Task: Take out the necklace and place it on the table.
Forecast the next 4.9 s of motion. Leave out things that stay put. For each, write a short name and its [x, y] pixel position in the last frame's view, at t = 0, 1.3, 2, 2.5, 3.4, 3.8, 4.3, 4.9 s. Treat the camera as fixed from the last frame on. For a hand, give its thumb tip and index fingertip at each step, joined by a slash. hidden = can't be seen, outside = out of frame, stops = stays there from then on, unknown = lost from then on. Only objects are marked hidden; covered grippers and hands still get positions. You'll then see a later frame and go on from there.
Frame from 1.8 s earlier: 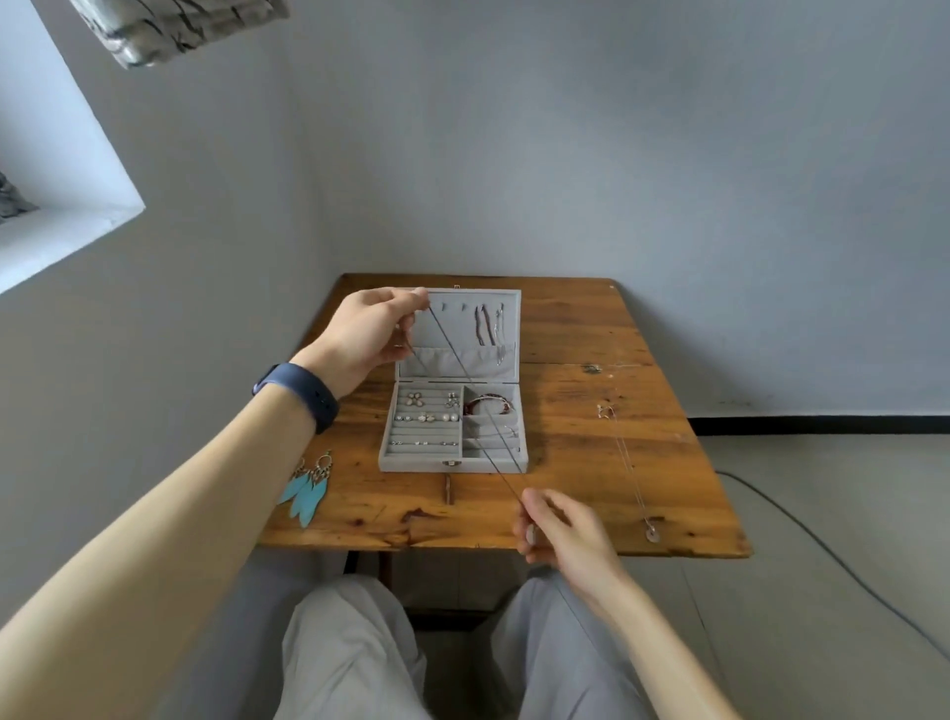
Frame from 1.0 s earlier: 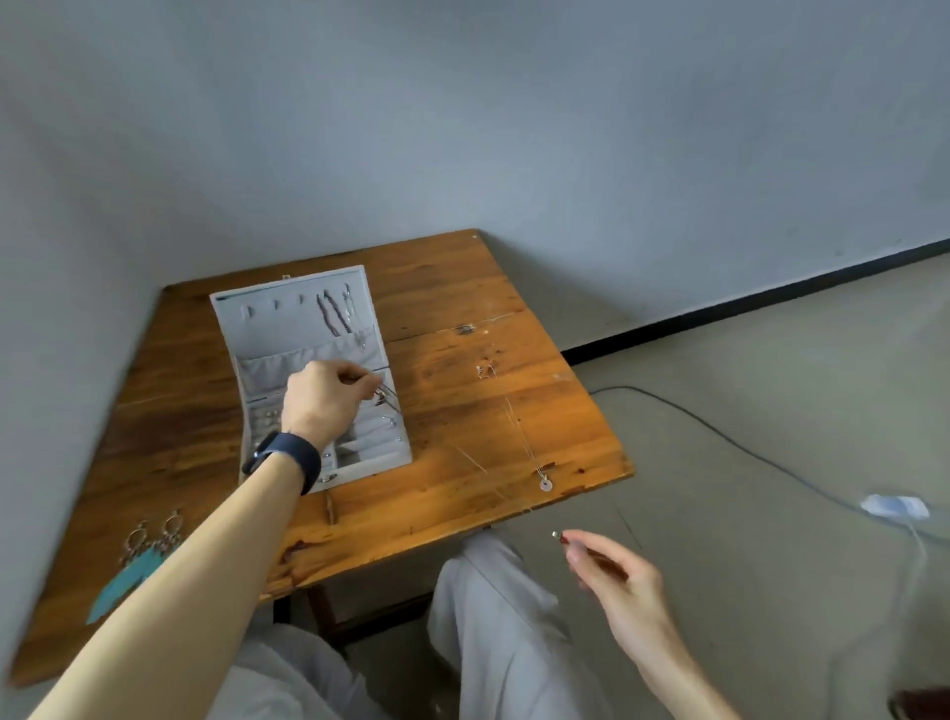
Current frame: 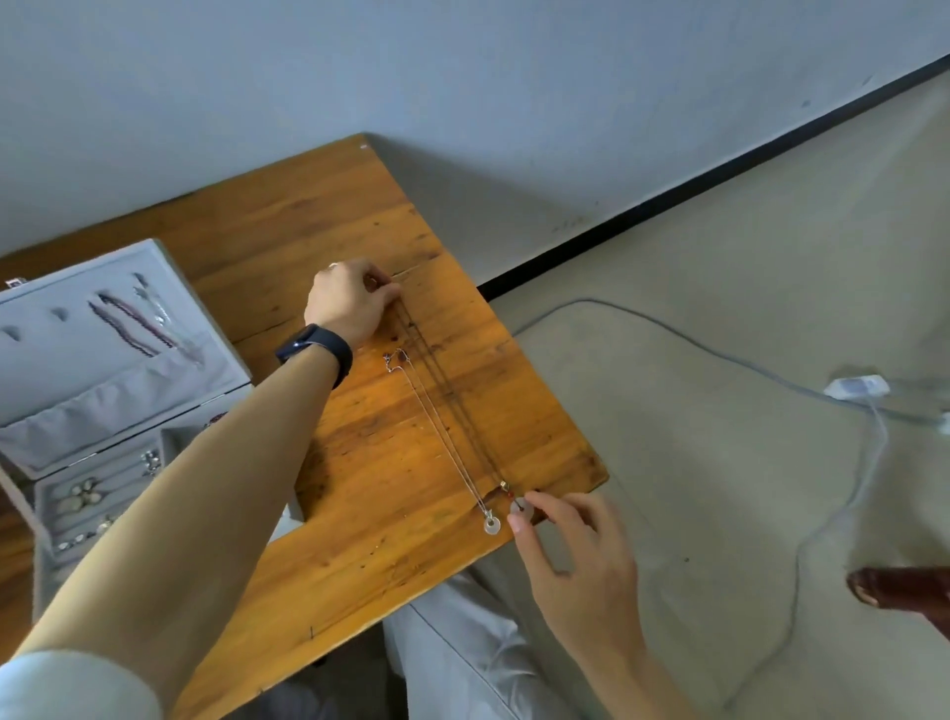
dark cord necklace with round white pendant: [450, 401] [444, 351] stops
red cord necklace: [134, 324] [134, 324] [134, 324] [116, 330] outside outside outside [237, 705]
left hand: [399, 281]/[388, 282] [334, 458]/[328, 409] [3, 431]/outside outside outside outside outside [49, 638]/[76, 646]
right hand: [521, 514]/[533, 499] [427, 465]/[419, 435] [184, 361]/[186, 331] [132, 323]/[129, 311] outside outside [147, 607]/[149, 633] [457, 558]/[448, 596]

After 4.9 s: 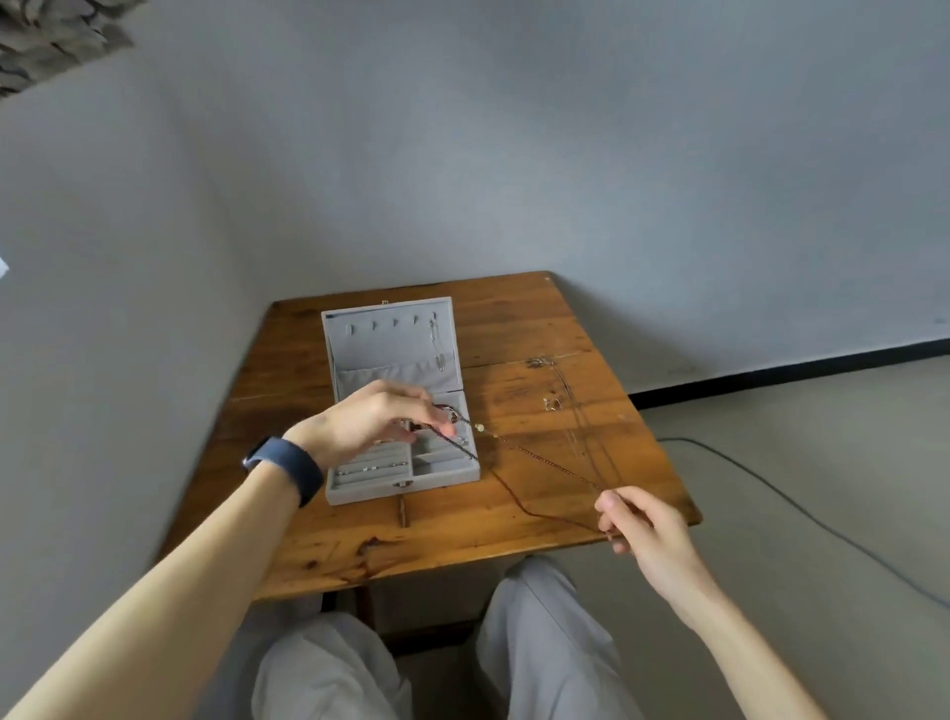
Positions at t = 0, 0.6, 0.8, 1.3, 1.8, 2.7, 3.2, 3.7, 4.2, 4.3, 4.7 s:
red cord necklace: [520, 475] [602, 516] [612, 513] [614, 473] [628, 440] [628, 446] [608, 427] stops
left hand: [454, 420]/[446, 437] [540, 435]/[562, 423] [545, 420]/[569, 420] [537, 373]/[561, 364] [579, 364]/[591, 369] [590, 377]/[594, 380] [591, 383]/[594, 375] [539, 430]/[539, 409] [432, 429]/[437, 405] [410, 422]/[412, 395] [379, 409]/[361, 376]
right hand: [603, 498]/[593, 518] [680, 598]/[667, 611] [677, 620]/[668, 613] [679, 587]/[678, 576] [667, 514]/[680, 523] [656, 518]/[681, 543] [686, 527]/[688, 542] [612, 484]/[607, 470] [491, 421]/[485, 402] [477, 409]/[475, 392] [453, 360]/[456, 346]

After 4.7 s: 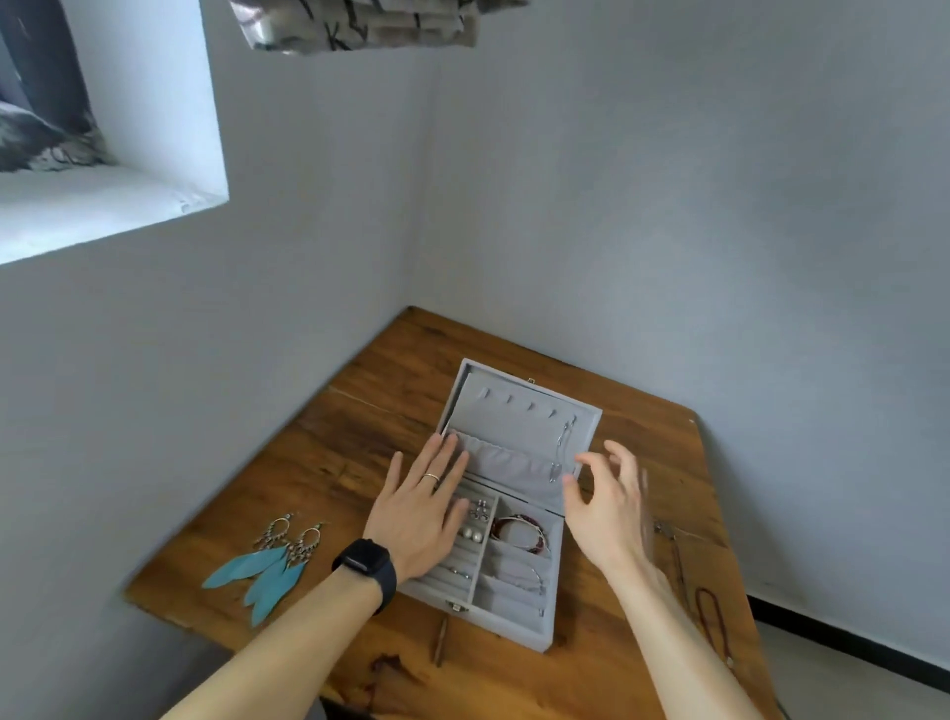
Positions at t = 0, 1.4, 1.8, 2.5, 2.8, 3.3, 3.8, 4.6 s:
thin silver chain necklace: [563, 447] [594, 407] [610, 397] [625, 380] [660, 398] [605, 447] [577, 532] [521, 607]
left hand: [465, 494]/[463, 444] [452, 503]/[459, 466] [477, 460]/[492, 414] [488, 388]/[532, 365] [505, 392]/[533, 369] [647, 442]/[637, 431] [597, 521]/[594, 524] [500, 508]/[508, 516]
right hand: [567, 480]/[576, 464] [636, 391]/[629, 390] [665, 370]/[655, 369] [688, 337]/[678, 341] [695, 327]/[685, 328] [655, 398]/[644, 403] [593, 507]/[576, 502] [550, 694]/[529, 699]

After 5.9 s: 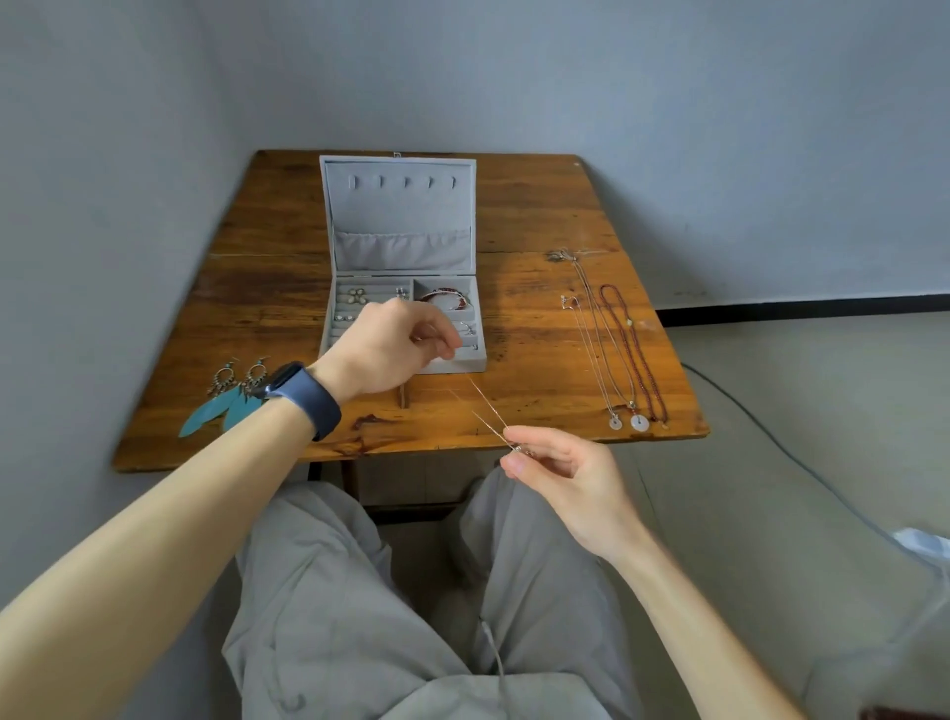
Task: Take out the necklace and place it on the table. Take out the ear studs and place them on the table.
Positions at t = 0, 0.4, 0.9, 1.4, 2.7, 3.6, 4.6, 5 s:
thin silver chain necklace: [475, 401] [483, 378] [474, 374] [514, 362] [659, 379] [665, 364] stops
left hand: [437, 341]/[455, 341] [443, 298]/[460, 297] [449, 287]/[460, 286] [487, 292]/[492, 290] [655, 314]/[670, 318] [645, 315]/[656, 309] [374, 330]/[378, 298] [337, 294]/[346, 277]
right hand: [508, 457]/[505, 425] [514, 449]/[519, 413] [505, 448]/[507, 413] [559, 442]/[557, 423] [676, 430]/[689, 442] [706, 460]/[713, 448] [486, 358]/[472, 336] [398, 301]/[389, 288]

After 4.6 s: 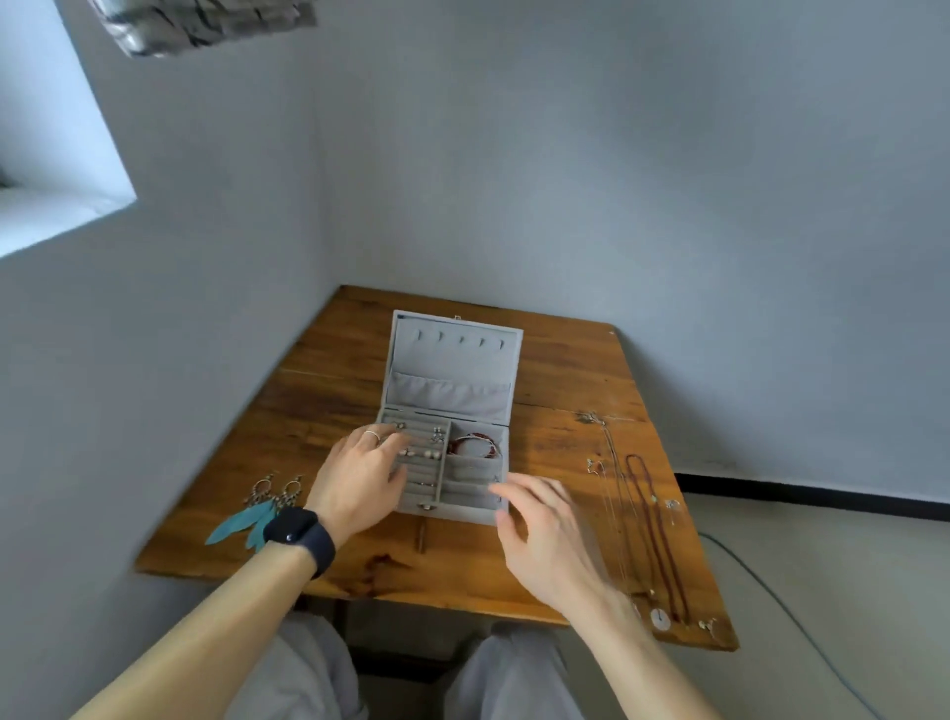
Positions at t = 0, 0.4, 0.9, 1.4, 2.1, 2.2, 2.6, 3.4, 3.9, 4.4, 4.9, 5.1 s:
cream teardrop earring: [389, 425] [389, 425] [391, 425] [392, 425] [335, 539] [327, 572] [322, 575] [343, 537] stops
cream teardrop earring: [398, 426] [398, 426] [399, 426] [400, 425] [369, 546] [357, 584] [340, 581] [353, 539] [354, 537] [349, 545] stops
left hand: [401, 463]/[410, 432] [374, 422]/[385, 407] [381, 411]/[384, 417] [385, 414]/[391, 411] [332, 532]/[333, 527] [323, 561]/[327, 557] [324, 554]/[327, 553] [343, 516]/[347, 515] [342, 516]/[347, 511] [338, 503]/[349, 485] [409, 422]/[415, 405] [426, 409]/[419, 406]
right hand: [501, 510]/[490, 485] [428, 439]/[421, 423] [398, 409]/[399, 406] [403, 418]/[399, 412] [377, 542]/[374, 539] [363, 575]/[356, 570] [346, 564]/[342, 565] [357, 519]/[355, 517] [365, 519]/[363, 513] [383, 526]/[379, 509] [444, 433]/[439, 425] [440, 414]/[437, 408]

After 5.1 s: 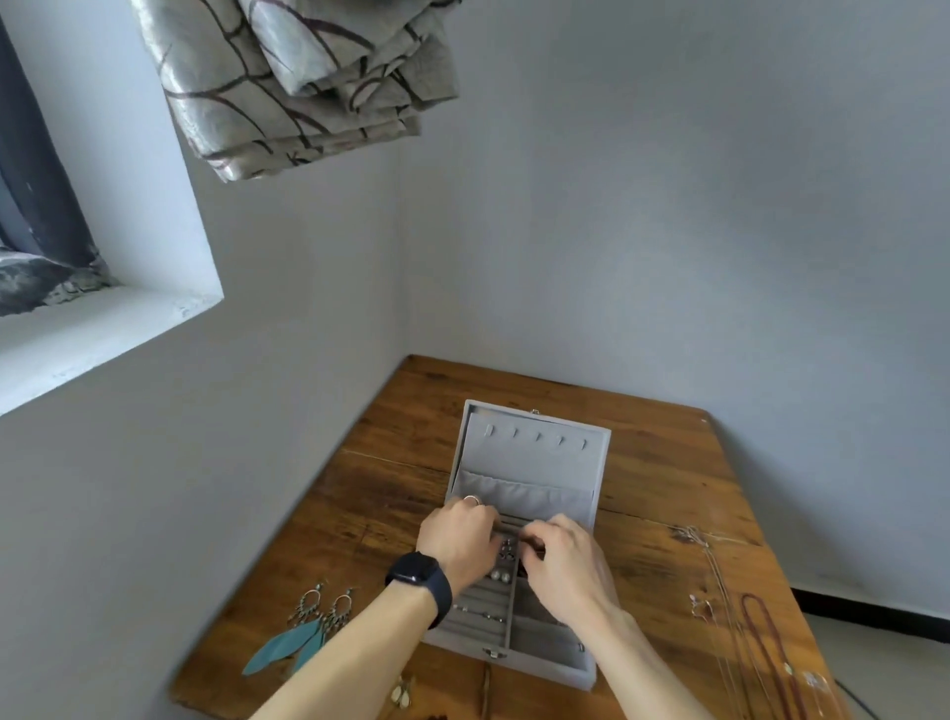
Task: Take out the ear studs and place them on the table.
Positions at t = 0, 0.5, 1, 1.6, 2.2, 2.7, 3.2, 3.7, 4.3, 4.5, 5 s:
silver bead earring: [505, 548] [504, 547] [503, 547] [502, 530] [427, 718] outside [433, 713] [435, 700] [434, 707] [434, 710] [433, 716]
silver bead earring: [512, 549] [512, 549] [512, 549] [509, 533] outside outside [452, 717] [455, 709] [451, 713] [451, 714] outside
left hand: [503, 525]/[495, 517] [498, 515]/[503, 520] [493, 524]/[500, 524] [498, 511]/[499, 512] [430, 687]/[440, 683] [431, 674]/[443, 675] [442, 663]/[451, 661] [426, 668]/[439, 657] [422, 700]/[444, 675] [423, 702]/[442, 673] [417, 581]/[432, 547]
right hand: [520, 535]/[516, 524] [513, 534]/[513, 534] [510, 540]/[509, 542] [512, 522]/[509, 520] [471, 715]/[465, 702] [451, 704]/[449, 684] [452, 685]/[452, 661] outside/[471, 690] outside/[458, 706] outside/[460, 700] [474, 607]/[473, 584]

